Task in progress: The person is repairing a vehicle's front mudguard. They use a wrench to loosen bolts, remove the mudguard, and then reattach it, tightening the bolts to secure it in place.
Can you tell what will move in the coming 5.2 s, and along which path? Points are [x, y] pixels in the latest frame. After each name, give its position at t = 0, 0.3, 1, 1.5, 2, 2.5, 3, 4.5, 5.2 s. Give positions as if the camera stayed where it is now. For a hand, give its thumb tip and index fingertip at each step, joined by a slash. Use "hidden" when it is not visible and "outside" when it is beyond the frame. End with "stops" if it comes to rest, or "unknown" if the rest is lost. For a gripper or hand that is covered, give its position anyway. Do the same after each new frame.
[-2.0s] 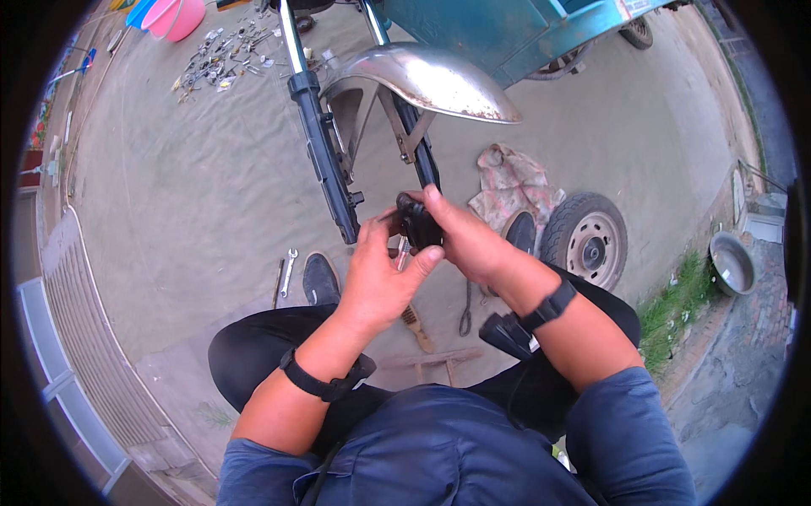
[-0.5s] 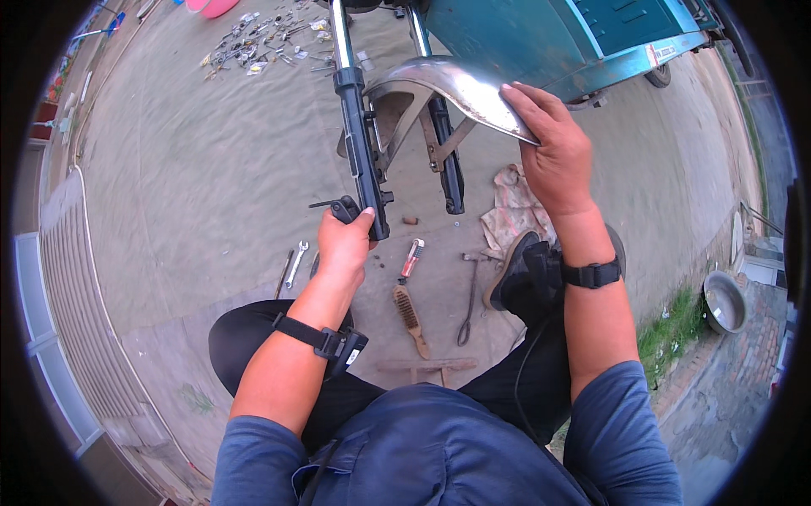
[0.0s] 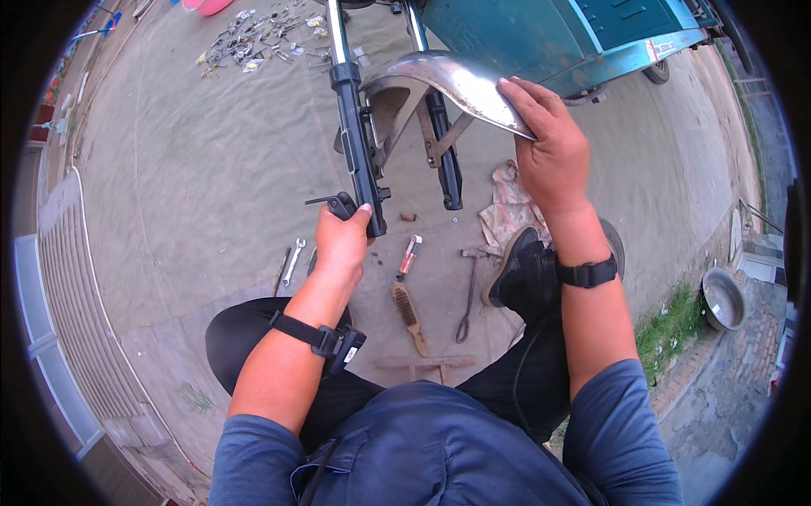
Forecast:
black folding hex key set: [341, 206] [339, 206] [338, 207] [338, 207] [338, 206] [334, 207] [338, 216] [337, 226] [520, 254]
chrome front mudguard: [446, 85] [449, 85] [451, 83] [453, 84] [462, 84] [467, 85] [475, 86] stops
left hand: [364, 206]/[360, 207] [365, 208]/[361, 207] [365, 206]/[361, 207] [363, 204]/[362, 208] [364, 205]/[361, 208] [359, 204]/[356, 207] [363, 211]/[359, 214] [362, 224]/[353, 221] [516, 250]/[511, 222]
right hand: [521, 117]/[502, 83] [522, 116]/[504, 85] [518, 109]/[500, 81] [526, 115]/[511, 80] [537, 128]/[530, 89] [535, 143]/[541, 109] [545, 171]/[552, 137] [566, 210]/[571, 183] [548, 229]/[531, 221]

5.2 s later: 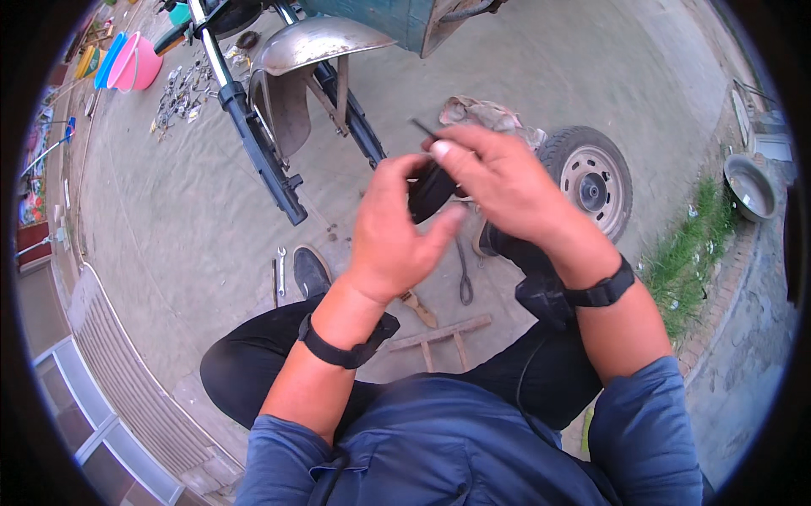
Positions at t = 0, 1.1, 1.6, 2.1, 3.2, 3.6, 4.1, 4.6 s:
black folding hex key set: [431, 190] [554, 162] [555, 162] [551, 164] [549, 157] [542, 155] [480, 177] [462, 182]
small metal bolt: hidden [323, 134] [323, 134] [324, 132] [325, 133] [327, 137] [361, 190] [361, 207]
left hand: [430, 186]/[409, 158] [324, 133]/[328, 145] [324, 134]/[330, 141] [325, 131]/[330, 142] [325, 131]/[329, 137] [323, 132]/[330, 142] [358, 187]/[357, 185] [361, 206]/[358, 204]
right hand: [440, 147]/[432, 147] [578, 113]/[552, 123] [581, 114]/[551, 123] [575, 115]/[549, 123] [569, 109]/[545, 118] [565, 107]/[538, 115] [475, 153]/[482, 154] [457, 166]/[467, 167]

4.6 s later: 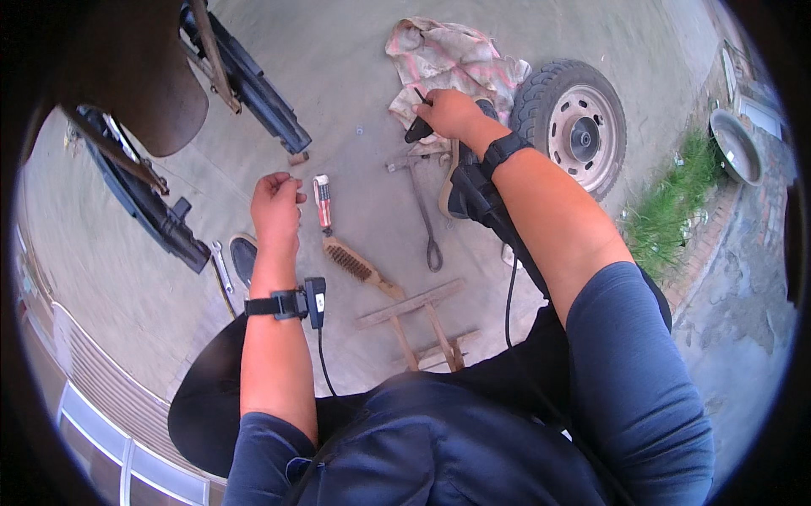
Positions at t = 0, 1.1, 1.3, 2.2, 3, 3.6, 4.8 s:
black folding hex key set: [422, 125] [419, 109] stops
small metal bolt: [293, 180] [328, 173] [332, 173] [292, 399] [271, 325] [282, 329] [341, 307]
small metal washer: [359, 129] [362, 111] [361, 127] hidden hidden hidden hidden
left hand: [292, 180]/[289, 175] [328, 171]/[324, 167] [331, 172]/[330, 167] [286, 426]/[270, 368] [257, 349]/[258, 297] [246, 339]/[281, 299] [303, 314]/[345, 286]
right hand: [414, 108]/[428, 106] [364, 137]/[362, 131] [364, 135]/[366, 133] [399, 401]/[353, 322] [311, 359]/[294, 305] [315, 354]/[305, 304] [374, 321]/[350, 293]

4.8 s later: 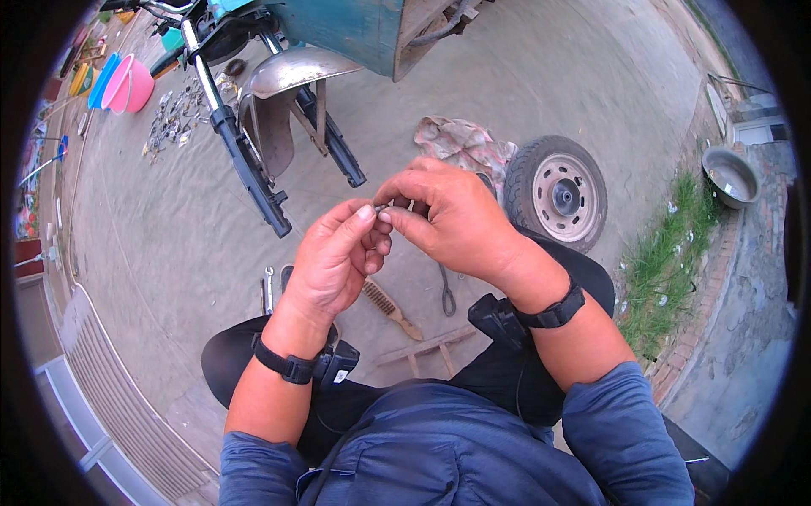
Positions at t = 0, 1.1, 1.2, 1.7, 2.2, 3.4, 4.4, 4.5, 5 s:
small metal bolt: [379, 207] [320, 163] [320, 161] stops
left hand: [362, 206]/[382, 208] [317, 164]/[314, 162] [318, 162]/[314, 161] [319, 158]/[318, 158] stops
right hand: [393, 214]/[385, 195] [443, 190]/[441, 161] [440, 192]/[439, 162] [437, 194]/[435, 165] [437, 199]/[432, 167] [434, 196]/[428, 158] unknown

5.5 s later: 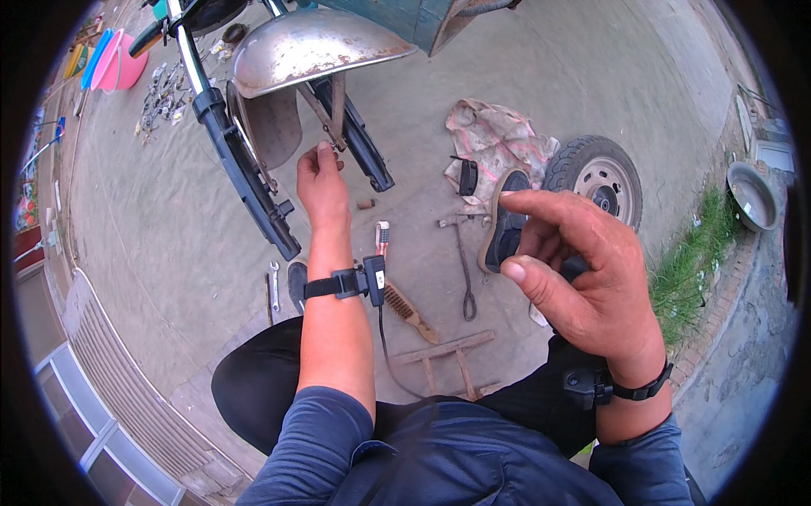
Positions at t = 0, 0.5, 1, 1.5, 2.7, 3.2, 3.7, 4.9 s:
black folding hex key set: [468, 177] [468, 177] [468, 177] [468, 177] [468, 177] [466, 162] [458, 188] [356, 264]
left hand: [327, 147]/[330, 148] [330, 144]/[331, 147] [331, 146]/[332, 151] [332, 145]/[338, 153] [334, 160]/[346, 166] [356, 206]/[361, 212] [408, 219]/[407, 221] [332, 217]/[343, 222]

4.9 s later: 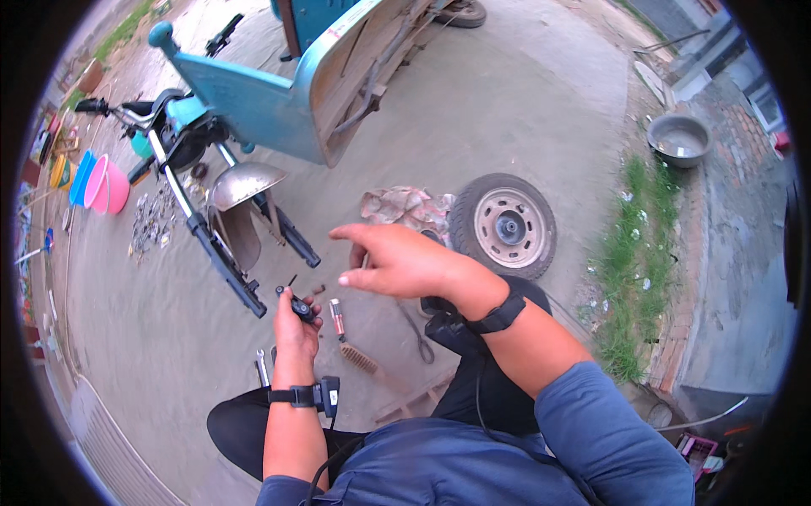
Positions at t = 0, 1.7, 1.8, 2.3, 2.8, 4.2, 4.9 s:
black folding hex key set: [298, 305] [273, 269] [272, 267] [273, 265] [271, 272] [295, 270] [294, 264]
left hand: [285, 287]/[295, 292] [257, 256]/[270, 260] [254, 254]/[268, 258] [261, 251]/[270, 255] [277, 265]/[264, 263] [302, 276]/[286, 268] [285, 266]/[296, 260]
right hand: [350, 284]/[340, 238] [348, 272]/[337, 224] [348, 273]/[337, 225] [346, 276]/[332, 227] [345, 279]/[331, 230] [288, 267]/[271, 256] [282, 263]/[278, 254]

